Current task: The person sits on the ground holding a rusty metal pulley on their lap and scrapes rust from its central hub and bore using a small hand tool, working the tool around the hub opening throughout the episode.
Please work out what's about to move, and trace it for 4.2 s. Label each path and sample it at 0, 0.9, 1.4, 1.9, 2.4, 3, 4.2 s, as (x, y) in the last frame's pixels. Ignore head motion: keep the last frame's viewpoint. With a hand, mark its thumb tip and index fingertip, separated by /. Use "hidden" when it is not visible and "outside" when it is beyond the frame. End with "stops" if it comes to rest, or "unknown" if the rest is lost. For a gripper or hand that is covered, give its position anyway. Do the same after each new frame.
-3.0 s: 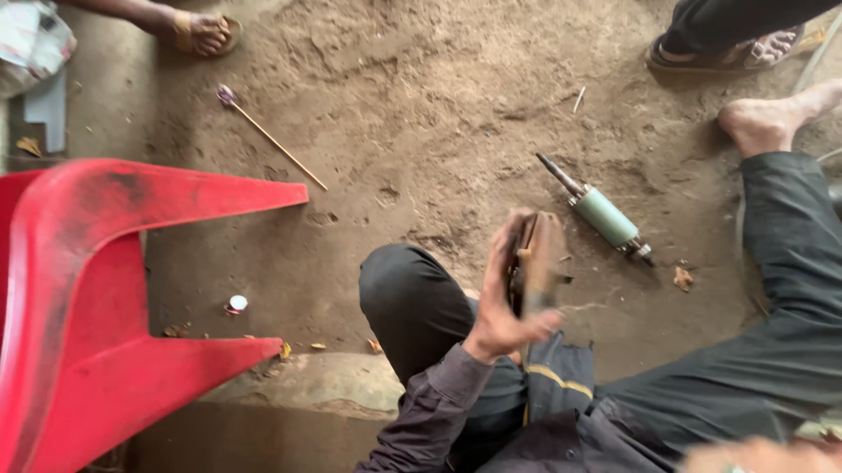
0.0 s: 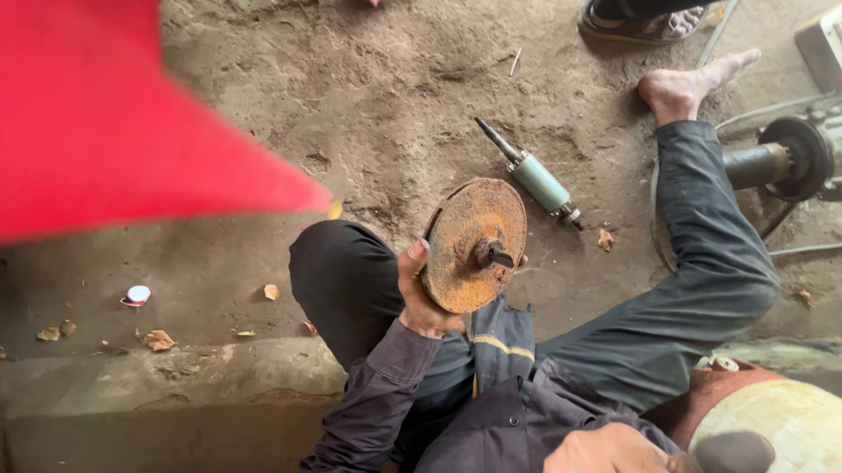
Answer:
rusty metal pulley disc: (476, 246) (489, 256) (487, 256) (483, 256) (475, 248) (462, 259) (475, 262)
small dark metal hand tool: (501, 258) (519, 278) (531, 285) (526, 282) (524, 278) (553, 327) (554, 333)
left hand: (414, 244)/(464, 222) (433, 253)/(486, 224) (434, 270)/(477, 208) (430, 273)/(483, 202) (418, 258)/(474, 212) (390, 276)/(449, 219) (396, 253)/(469, 233)
right hand: (684, 469)/(640, 462) (516, 284)/(528, 291) (521, 282)/(529, 290) (520, 290)/(529, 288) (542, 286)/(547, 297) (571, 336)/(575, 335) (578, 314)/(582, 316)

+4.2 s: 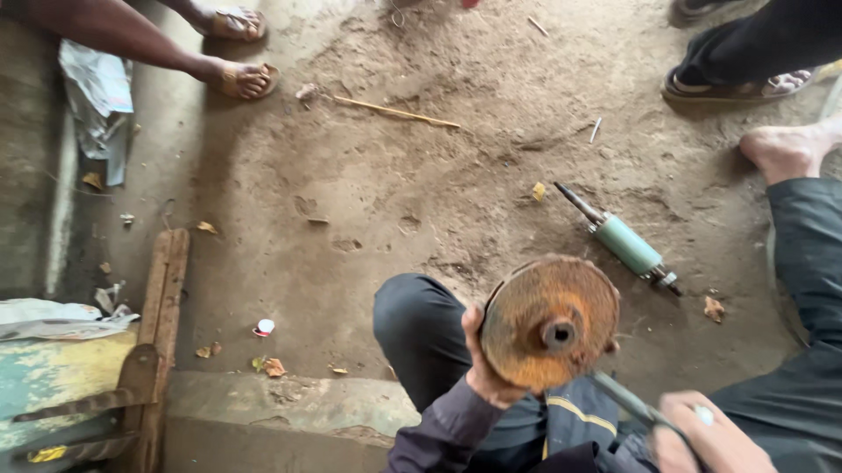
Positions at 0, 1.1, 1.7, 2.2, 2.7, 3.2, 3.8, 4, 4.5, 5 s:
rusty metal pulley disc: (550, 323) (554, 305) (555, 302) (553, 302) (557, 303) (561, 305) (550, 305) (549, 303) (557, 311) (550, 308)
small dark metal hand tool: (634, 405) (601, 336) (646, 344) (664, 354) (612, 331) (601, 327) (599, 326) (594, 329) stops
left hand: (472, 309)/(544, 294) (498, 294)/(558, 278) (504, 289)/(559, 274) (499, 285)/(557, 270) (501, 288)/(562, 276) (510, 294)/(570, 287) (522, 325)/(558, 255) (522, 329)/(560, 258) (531, 329)/(569, 263) (511, 308)/(557, 255)
right hand: (661, 386)/(668, 389) (601, 357)/(604, 319) (644, 364)/(644, 325) (691, 364)/(654, 340) (596, 344)/(599, 322) (580, 330)/(588, 321) (587, 327)/(591, 325) (580, 333)/(588, 326) (590, 341)/(596, 335) (590, 360)/(613, 318)

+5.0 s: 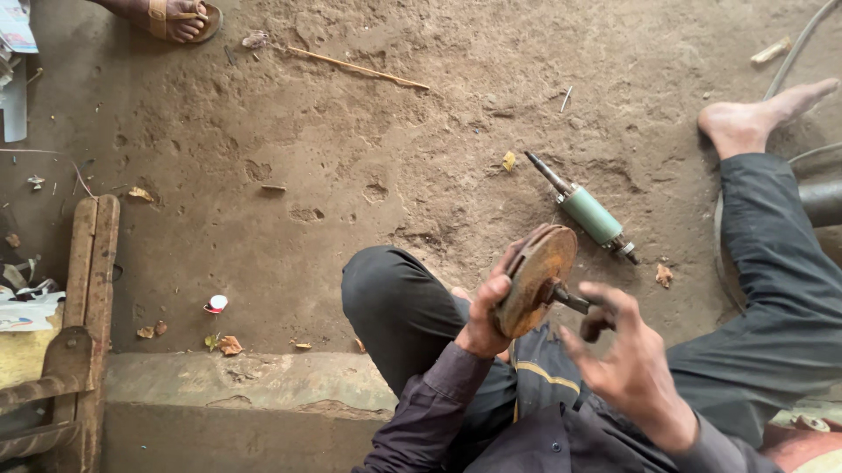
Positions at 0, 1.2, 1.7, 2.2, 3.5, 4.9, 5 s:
small dark metal hand tool: (574, 302) (581, 311) (612, 313) (571, 312) (572, 298) (552, 293) (550, 293)
left hand: (503, 282)/(542, 229) (492, 278)/(540, 230) (468, 268)/(520, 246) (474, 274)/(529, 250) (500, 291)/(531, 225) (477, 268)/(528, 235) (473, 268)/(535, 251)
right hand: (569, 329)/(593, 290) (577, 297)/(582, 307) (625, 314)/(630, 328) (584, 312)/(595, 327) (567, 305)/(572, 289) (572, 312)/(573, 301) (578, 314)/(575, 300)

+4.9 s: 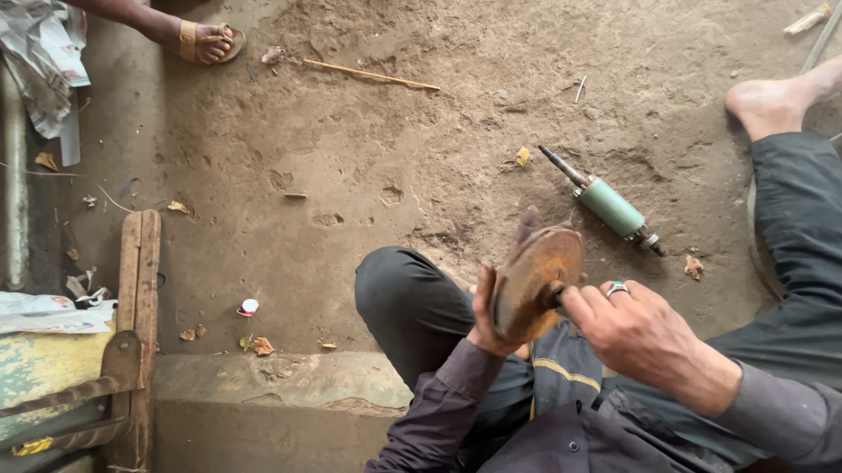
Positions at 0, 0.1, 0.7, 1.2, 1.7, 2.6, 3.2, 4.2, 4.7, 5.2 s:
rusty metal pulley disc: (537, 284) (537, 288) (542, 307) (540, 301) (542, 303) (546, 306) (543, 304) (546, 304) (543, 302) (552, 307)
small dark metal hand tool: (560, 293) (557, 293) (560, 320) (560, 312) (564, 312) (572, 318) (569, 314) (575, 314) (590, 313) (574, 319)
left hand: (482, 270)/(536, 235) (480, 270)/(545, 251) (489, 266)/(558, 237) (506, 260)/(564, 241) (512, 253)/(566, 244) (520, 256)/(569, 245) (518, 255)/(565, 240) (524, 257)/(566, 242) (515, 251)/(565, 239) (518, 251)/(571, 238)
right hand: (581, 312)/(582, 301) (586, 314)/(582, 299) (571, 337)/(583, 331) (586, 323)/(577, 305) (585, 329)/(581, 300) (582, 329)/(585, 309) (592, 321)/(592, 309) (605, 333)/(589, 306) (588, 327)/(593, 308) (577, 329)/(587, 315)

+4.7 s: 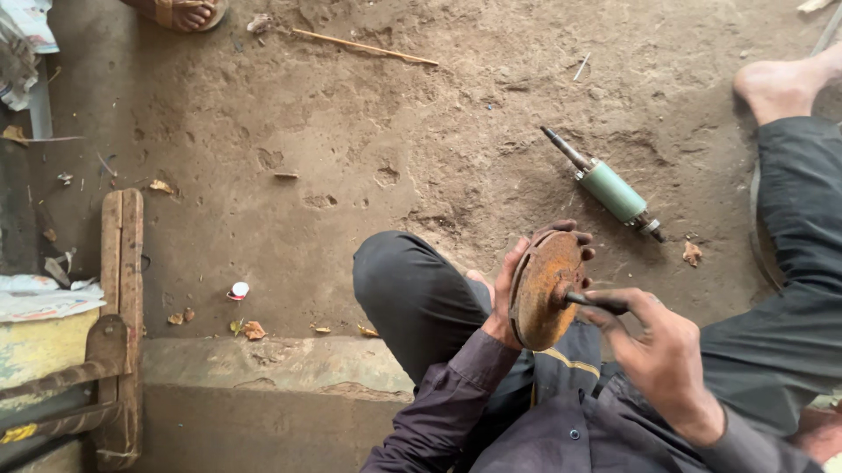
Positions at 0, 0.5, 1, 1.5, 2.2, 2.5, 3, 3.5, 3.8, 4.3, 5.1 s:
rusty metal pulley disc: (547, 289) (556, 295) stops
small dark metal hand tool: (596, 301) (580, 307) (637, 340) (581, 306) (599, 315) (593, 310) (601, 317) (598, 315) (600, 325) (603, 316) (605, 320)
right hand: (593, 316)/(600, 296) (582, 317)/(593, 304) (597, 315)/(609, 309) (597, 319)/(590, 300) (602, 324)/(610, 307) (598, 318)/(607, 308) (599, 317)/(607, 312) (592, 318)/(605, 314) (590, 320)/(606, 319) (599, 311)/(615, 314) (600, 314)/(614, 318)

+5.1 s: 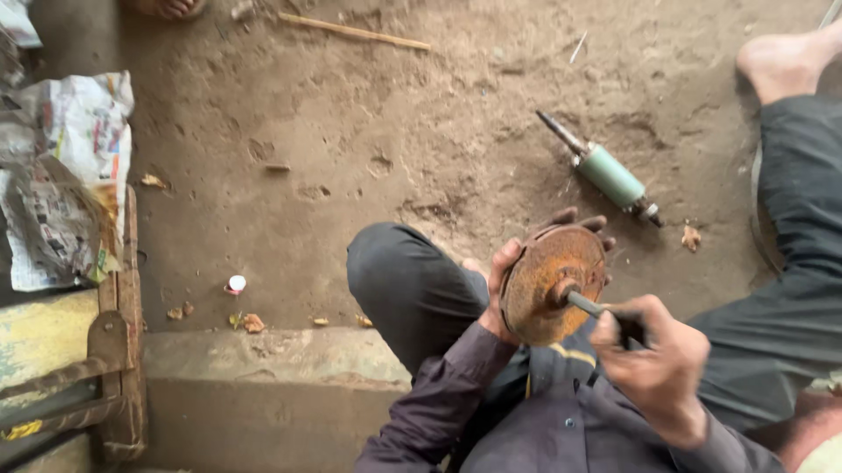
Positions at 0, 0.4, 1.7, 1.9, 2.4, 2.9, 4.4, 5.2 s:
small dark metal hand tool: (599, 311) (599, 309) (591, 303) (591, 303) (596, 309) (593, 303) (586, 285) (570, 286)
left hand: (510, 237)/(572, 214) (512, 240)/(573, 212) (511, 238)/(570, 212) (510, 236)/(570, 212) (509, 236)/(571, 213) (508, 233)/(572, 212) (501, 225)/(561, 204) (516, 221)/(574, 219)
right hand: (594, 306)/(608, 309) (587, 307)/(602, 304) (584, 303)/(602, 302) (586, 302)/(603, 303) (584, 303)/(600, 302) (587, 298)/(604, 297) (588, 293)/(585, 277) (609, 311)/(570, 286)

